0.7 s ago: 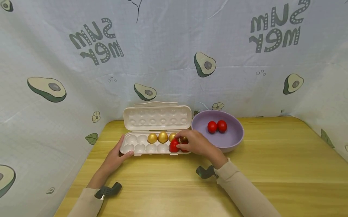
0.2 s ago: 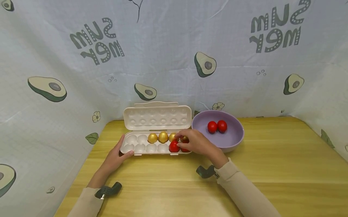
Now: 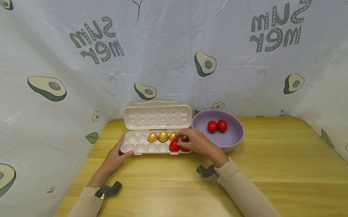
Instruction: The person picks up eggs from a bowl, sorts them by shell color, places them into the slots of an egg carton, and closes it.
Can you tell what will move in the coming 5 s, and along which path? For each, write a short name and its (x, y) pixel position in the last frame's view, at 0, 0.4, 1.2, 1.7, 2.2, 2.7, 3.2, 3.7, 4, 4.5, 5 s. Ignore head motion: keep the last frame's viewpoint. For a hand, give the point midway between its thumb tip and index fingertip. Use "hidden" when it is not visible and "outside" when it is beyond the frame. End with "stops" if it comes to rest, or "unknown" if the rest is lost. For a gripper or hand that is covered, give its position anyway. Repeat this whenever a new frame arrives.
right hand: (182, 142) (184, 138) (195, 129) (202, 124) (207, 120) (213, 119) (216, 120) (217, 122) (217, 122) (215, 124) (214, 126)

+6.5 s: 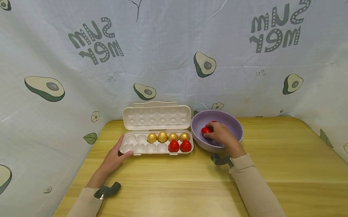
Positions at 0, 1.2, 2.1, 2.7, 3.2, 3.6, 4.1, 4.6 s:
red egg: (206, 131) (205, 128) (203, 123) (199, 122) (196, 122) (193, 123) (189, 124) (185, 126)
right hand: (212, 132) (211, 128) (210, 123) (205, 122) (202, 123) (199, 124) (194, 125) (190, 126)

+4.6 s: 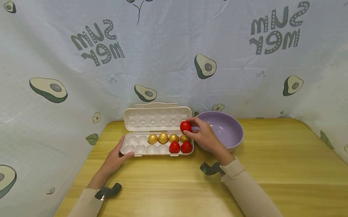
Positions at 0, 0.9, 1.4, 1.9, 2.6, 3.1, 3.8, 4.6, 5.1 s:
red egg: (185, 127) (180, 131) (175, 133) (171, 136) (166, 141) (164, 145) (163, 147) stops
right hand: (191, 127) (184, 131) (179, 133) (176, 137) (171, 142) (169, 147) (168, 149) (168, 150) (170, 147)

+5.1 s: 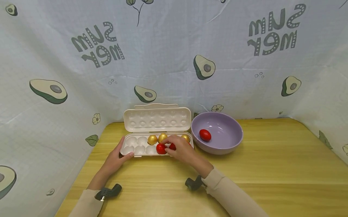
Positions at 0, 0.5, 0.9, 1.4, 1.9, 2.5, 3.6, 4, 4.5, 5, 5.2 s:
right hand: (170, 148) (175, 141) (181, 136) (189, 132) (197, 127) (206, 124) (213, 124) (212, 127) (211, 130) stops

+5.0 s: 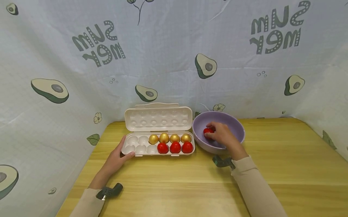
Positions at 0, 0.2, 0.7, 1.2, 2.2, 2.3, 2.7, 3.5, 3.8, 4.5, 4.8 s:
red egg: (208, 133) (208, 133) (209, 134) (209, 134) (209, 132) (209, 131) (208, 129) (208, 126) (208, 125) (207, 124) (205, 123)
right hand: (213, 132) (213, 133) (213, 134) (214, 134) (213, 132) (213, 132) (213, 130) (213, 126) (213, 125) (212, 124) (211, 123)

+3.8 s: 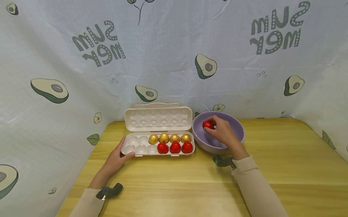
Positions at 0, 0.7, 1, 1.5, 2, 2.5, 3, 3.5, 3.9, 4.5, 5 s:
red egg: (208, 125) (207, 124) (205, 123) (203, 123) (201, 123) (198, 123) (194, 125) (189, 127) (184, 123) (173, 124) (165, 123)
right hand: (213, 125) (212, 124) (210, 123) (208, 122) (206, 122) (202, 123) (199, 124) (194, 125) (188, 123) (177, 123) (169, 122)

